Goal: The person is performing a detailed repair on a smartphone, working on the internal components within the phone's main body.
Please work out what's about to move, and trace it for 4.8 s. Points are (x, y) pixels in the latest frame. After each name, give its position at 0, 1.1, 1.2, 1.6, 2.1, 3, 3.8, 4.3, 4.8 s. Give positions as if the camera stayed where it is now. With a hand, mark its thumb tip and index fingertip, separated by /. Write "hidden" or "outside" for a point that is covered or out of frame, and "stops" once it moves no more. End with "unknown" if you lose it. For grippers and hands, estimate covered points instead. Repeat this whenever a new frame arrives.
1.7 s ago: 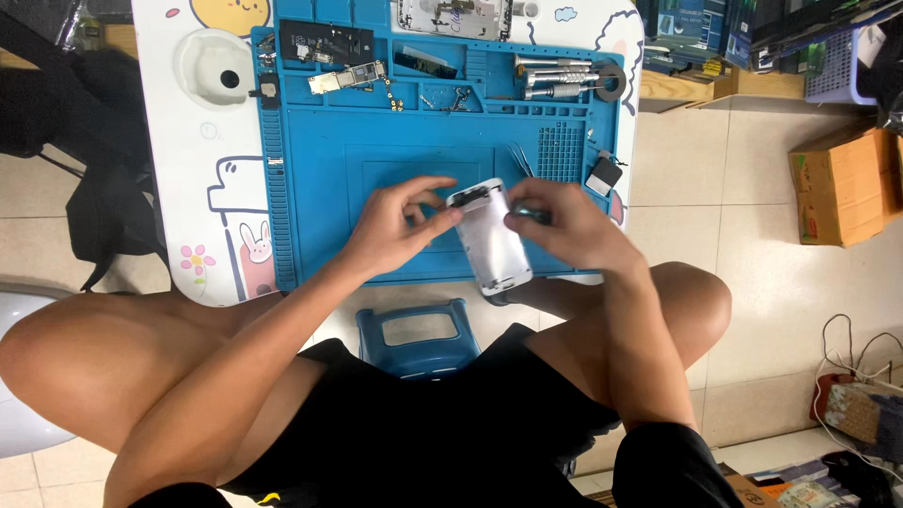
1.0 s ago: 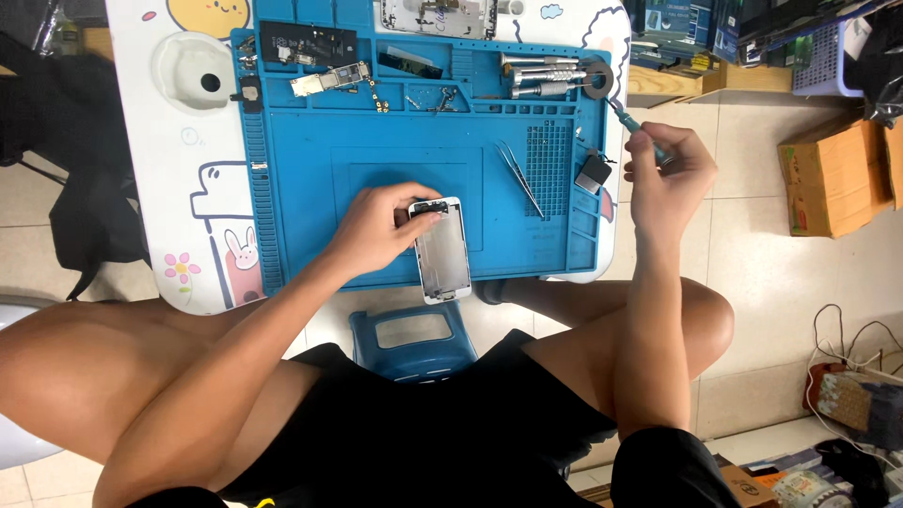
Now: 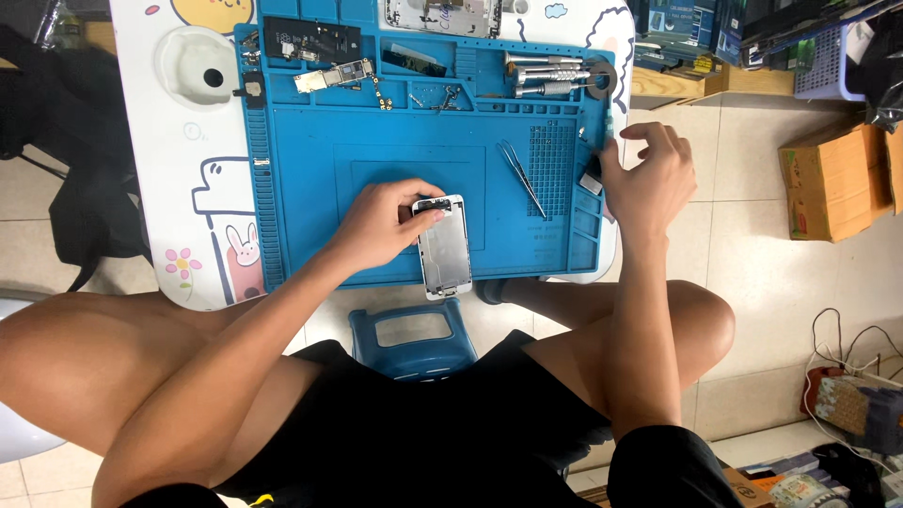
white phone screen assembly: (443, 247) (394, 209) (384, 213) (366, 206) (207, 133) (183, 171) (131, 182) stops
left hand: (432, 218)/(441, 198) (393, 169)/(403, 148) (386, 160)/(397, 147) (374, 152)/(382, 133) (257, 119)/(247, 79) (195, 167)/(166, 149) (385, 215)/(379, 192) (390, 207)/(386, 196) (360, 206)/(375, 208)
right hand: (617, 147)/(625, 139) (447, 205)/(444, 202) (442, 207)/(438, 205) (423, 211)/(425, 208) (430, 188)/(423, 172) (430, 172)/(424, 165) outside outside (457, 4)/outside

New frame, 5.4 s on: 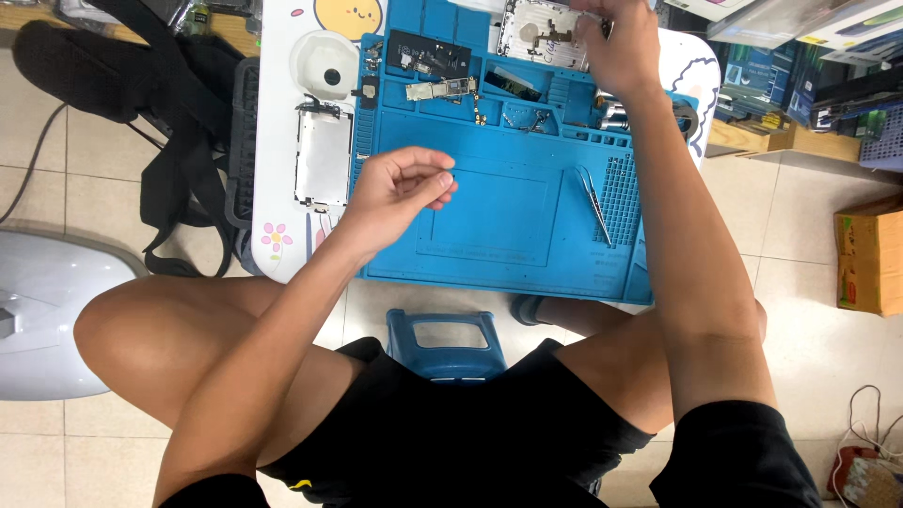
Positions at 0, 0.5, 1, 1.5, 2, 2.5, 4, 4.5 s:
silver phone rear housing: (549, 35) (551, 34) (554, 35) (580, 29) (518, 178) (478, 218) (475, 211) (489, 211)
tiny metal bracket: hidden (464, 183) (468, 189) hidden hidden hidden (318, 167) (318, 167)
black flex cable: (553, 35) (555, 35) (558, 35) (588, 22) (518, 181) (475, 220) (484, 210) (502, 194)
left hand: (450, 178)/(455, 168) (460, 191)/(467, 178) (468, 203)/(470, 184) (358, 155)/(371, 159) (300, 171)/(313, 168) (305, 170)/(317, 165) (457, 226)/(455, 213) (491, 218)/(493, 207)
right hand: (587, 18)/(576, 4) (590, 20)/(578, 6) (595, 17)/outside (631, 8)/(612, 0) (556, 164)/(538, 150) (514, 193)/(493, 184) (499, 205)/(499, 210) (508, 198)/(506, 205)

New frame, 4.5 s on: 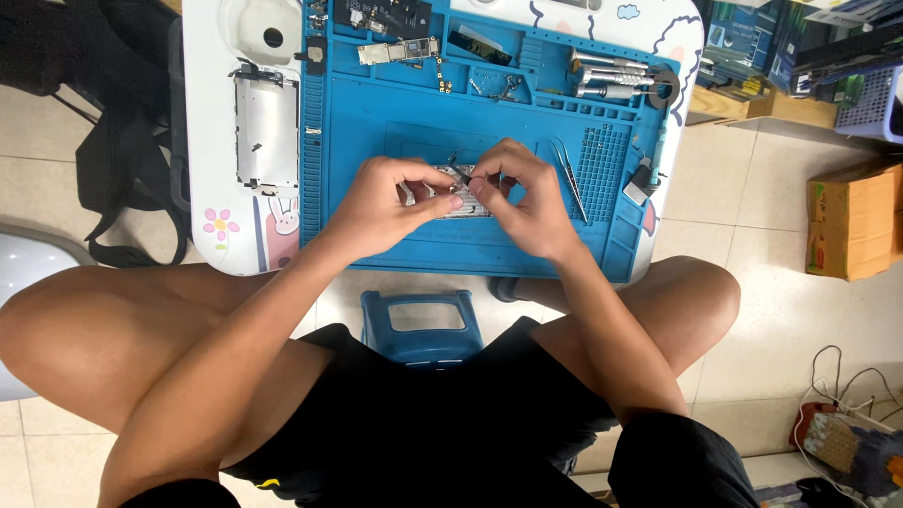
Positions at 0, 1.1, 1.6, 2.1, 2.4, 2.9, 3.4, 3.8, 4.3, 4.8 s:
silver phone rear housing: (449, 193) (449, 193) (449, 193) (449, 193) (449, 193) (449, 193) (457, 190) (457, 187) (461, 187) (470, 186)
black flex cable: (460, 178) (472, 198) (467, 185) (459, 179) (464, 178) (484, 170) (488, 202) (478, 203) (487, 190) (484, 188)
left hand: (456, 200)/(458, 188) (457, 206)/(464, 196) (455, 192)/(464, 188) (448, 172)/(457, 174) (449, 168)/(453, 165) (452, 178)/(455, 172) (453, 210)/(460, 208) (458, 214)/(455, 209) (457, 188)/(456, 193) (468, 182)/(455, 194)
right hand: (473, 179)/(471, 186) (474, 180)/(470, 184) (468, 192)/(468, 196) (463, 200)/(458, 187) (460, 209)/(464, 178) (485, 173)/(482, 171) (489, 198)/(487, 200) (482, 204)/(480, 200) (487, 196)/(488, 182) (503, 181)/(502, 175)

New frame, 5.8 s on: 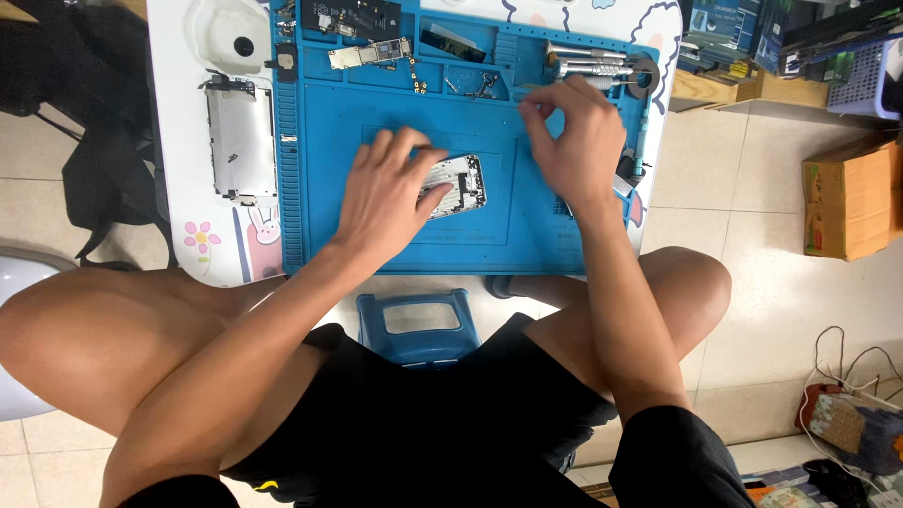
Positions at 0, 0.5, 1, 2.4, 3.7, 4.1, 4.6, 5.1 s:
silver phone rear housing: (446, 188) (437, 193) (427, 204) (444, 195) (446, 211) (448, 212) (425, 150) (401, 124)
black flex cable: (464, 185) (457, 188) (454, 185) (442, 164) (448, 178) (448, 175) (534, 152) (464, 172)
left hand: (450, 187)/(440, 154) (442, 200)/(426, 169) (426, 192)/(428, 177) (447, 166)/(449, 144) (451, 183)/(462, 169) (464, 194)/(463, 154) (415, 147)/(383, 100) (374, 111)/(333, 77)
right hand: (529, 104)/(526, 105) (528, 78)/(521, 81) (519, 115)/(516, 116) (471, 165)/(472, 162) (466, 168)/(463, 166) (468, 169)/(470, 172) (543, 135)/(547, 133) (478, 173)/(476, 166)

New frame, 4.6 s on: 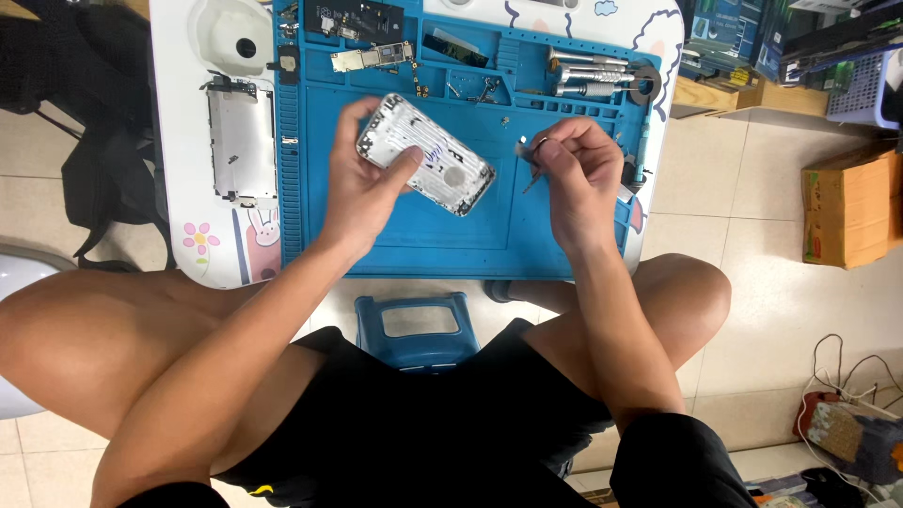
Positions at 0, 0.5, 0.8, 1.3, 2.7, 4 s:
silver phone rear housing: (425, 155) (401, 130) (424, 141) (449, 209) (412, 174) (427, 205)
black flex cable: (533, 159) (464, 178) (462, 166) (461, 173) (445, 222) (473, 187)
left hand: (416, 152)/(383, 105) (375, 116)/(334, 82) (382, 144)/(351, 119) (459, 187)/(461, 136) (409, 151)/(395, 109) (452, 182)/(449, 178)
right hand: (543, 142)/(547, 141) (478, 179)/(475, 172) (478, 168)/(468, 159) (476, 173)/(470, 165) (449, 214)/(448, 218) (481, 166)/(475, 165)

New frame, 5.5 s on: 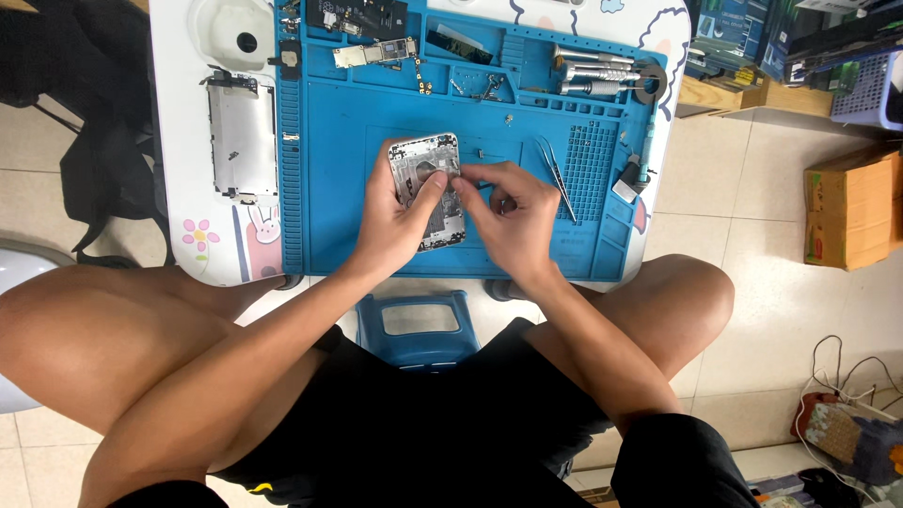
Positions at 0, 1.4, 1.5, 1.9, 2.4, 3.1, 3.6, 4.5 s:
silver phone rear housing: (427, 192) (419, 201) (414, 202) (413, 203) (420, 203) (438, 218) stops
black flex cable: (476, 185) (476, 185) (476, 185) (472, 186) (466, 191) (453, 189) (458, 191) (444, 189)
left hand: (446, 173)/(442, 152) (407, 174)/(412, 155) (404, 175)/(413, 162) (414, 172)/(425, 153) (420, 179)/(431, 154) (447, 203)/(461, 171) (448, 190)/(459, 175) (446, 192)/(459, 177)
right hand: (462, 177)/(462, 168) (503, 146)/(502, 152) (495, 149)/(498, 156) (484, 177)/(484, 174) (480, 183)/(480, 181) (474, 185)/(473, 181) (473, 182)/(474, 181) (465, 186)/(464, 178)

